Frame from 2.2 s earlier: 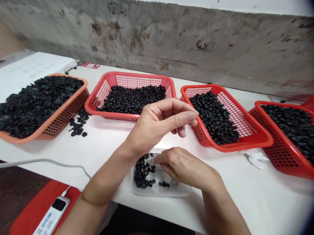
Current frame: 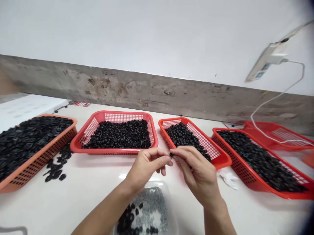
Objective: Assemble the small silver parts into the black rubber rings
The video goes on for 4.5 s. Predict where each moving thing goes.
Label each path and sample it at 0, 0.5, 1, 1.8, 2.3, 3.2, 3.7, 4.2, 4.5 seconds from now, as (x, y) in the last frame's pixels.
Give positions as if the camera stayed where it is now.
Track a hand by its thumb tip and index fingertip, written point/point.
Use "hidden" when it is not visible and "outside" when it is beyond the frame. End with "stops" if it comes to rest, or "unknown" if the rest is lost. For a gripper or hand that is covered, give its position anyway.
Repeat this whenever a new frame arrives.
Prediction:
black rubber ring: (172, 155) (167, 155) (169, 156) (167, 155) (165, 152) (169, 155) (170, 158) (169, 157) (168, 154)
left hand: (172, 157)/(171, 161) (170, 155)/(170, 156) (170, 155)/(173, 156) (169, 156)/(168, 142) (166, 152)/(164, 143) (170, 155)/(171, 160) (172, 156)/(172, 162) (170, 155)/(172, 160) (169, 153)/(173, 157)
right hand: (178, 157)/(171, 152) (176, 159)/(165, 150) (175, 157)/(167, 153) (174, 154)/(165, 150) (167, 158)/(162, 145) (164, 158)/(163, 147) (166, 159)/(162, 149) (171, 160)/(164, 150) (172, 154)/(164, 150)

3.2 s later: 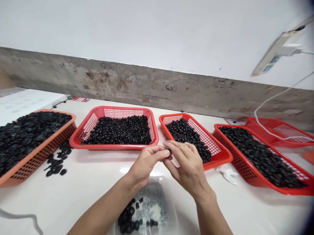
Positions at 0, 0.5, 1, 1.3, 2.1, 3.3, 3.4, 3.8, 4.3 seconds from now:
black rubber ring: (170, 151) (171, 155) (170, 153) (170, 151) (170, 151) (171, 155) (171, 155) (172, 155) (172, 158)
right hand: (165, 154)/(164, 144) (167, 155)/(163, 146) (172, 157)/(165, 146) (173, 151)/(165, 147) (166, 154)/(163, 144) (167, 156)/(164, 148) (167, 156)/(164, 148) (166, 156)/(165, 147) (169, 159)/(166, 148)

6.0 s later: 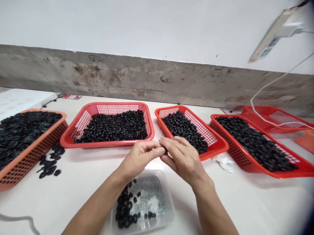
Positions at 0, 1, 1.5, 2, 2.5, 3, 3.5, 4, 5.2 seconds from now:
clear plastic parts tray: (142, 202) (142, 202) (142, 202) (142, 202) (137, 202) (142, 208) (150, 203) (146, 211) (146, 211)
right hand: (161, 151)/(157, 141) (190, 184)/(187, 176) (201, 207)/(194, 198) (206, 217)/(197, 204) (198, 218)/(192, 205) (194, 210)/(191, 200) (181, 216)/(179, 198) (150, 212)/(147, 204) (128, 213)/(129, 211)

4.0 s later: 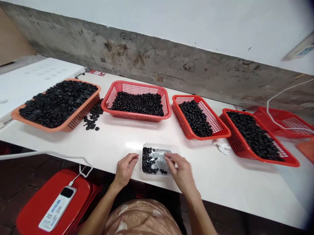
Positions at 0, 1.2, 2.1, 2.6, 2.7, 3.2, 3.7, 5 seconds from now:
black rubber ring: hidden hidden (146, 161) (150, 163) (150, 163) (150, 163) (150, 163) (152, 164)
small silver metal part: hidden hidden hidden hidden hidden hidden (158, 157) (155, 163)
left hand: (136, 160)/(139, 157) (140, 161)/(142, 154) (144, 161)/(147, 156) (148, 166)/(152, 160) (147, 166)/(152, 161) (148, 166)/(151, 161) (149, 165)/(149, 155) (150, 167)/(153, 152)
right hand: (165, 158)/(163, 155) (149, 159)/(148, 159) (161, 154)/(155, 152) (162, 154)/(155, 154) (165, 153)/(157, 153) (154, 153)/(152, 155) (158, 156)/(157, 157) (159, 163)/(155, 164)

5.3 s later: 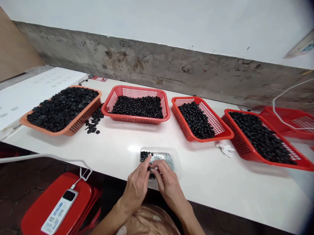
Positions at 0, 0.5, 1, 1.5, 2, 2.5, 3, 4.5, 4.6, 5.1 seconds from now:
black rubber ring: (150, 168) (152, 168) (156, 175) (153, 165) (154, 171) (156, 164) (147, 165) (135, 167) stops
left hand: (147, 171)/(151, 156) (147, 171)/(150, 167) (153, 175)/(156, 175) (154, 169)/(155, 167) (154, 171)/(156, 172) (156, 164)/(156, 162) (145, 165)/(145, 162) (135, 168)/(135, 162) stops
right hand: (155, 169)/(151, 168) (158, 170)/(153, 162) (153, 152)/(153, 154) (153, 162)/(151, 161) (157, 169)/(151, 168) (165, 160)/(161, 157) (190, 168)/(187, 164) (186, 165)/(184, 162) stops

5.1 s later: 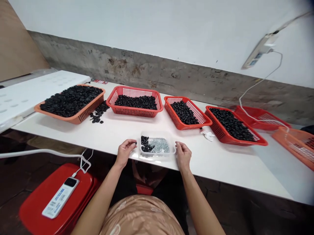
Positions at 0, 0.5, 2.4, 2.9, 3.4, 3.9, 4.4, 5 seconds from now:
black rubber ring: (136, 144) (136, 144) (136, 143) (137, 143) (137, 143) (146, 143) (148, 138) (152, 136)
left hand: (136, 144)/(135, 141) (136, 143)/(135, 141) (135, 142)/(134, 142) (136, 142)/(135, 142) (136, 142)/(136, 141) (145, 143)/(146, 143) (149, 137)/(150, 139) (153, 134)/(154, 138)

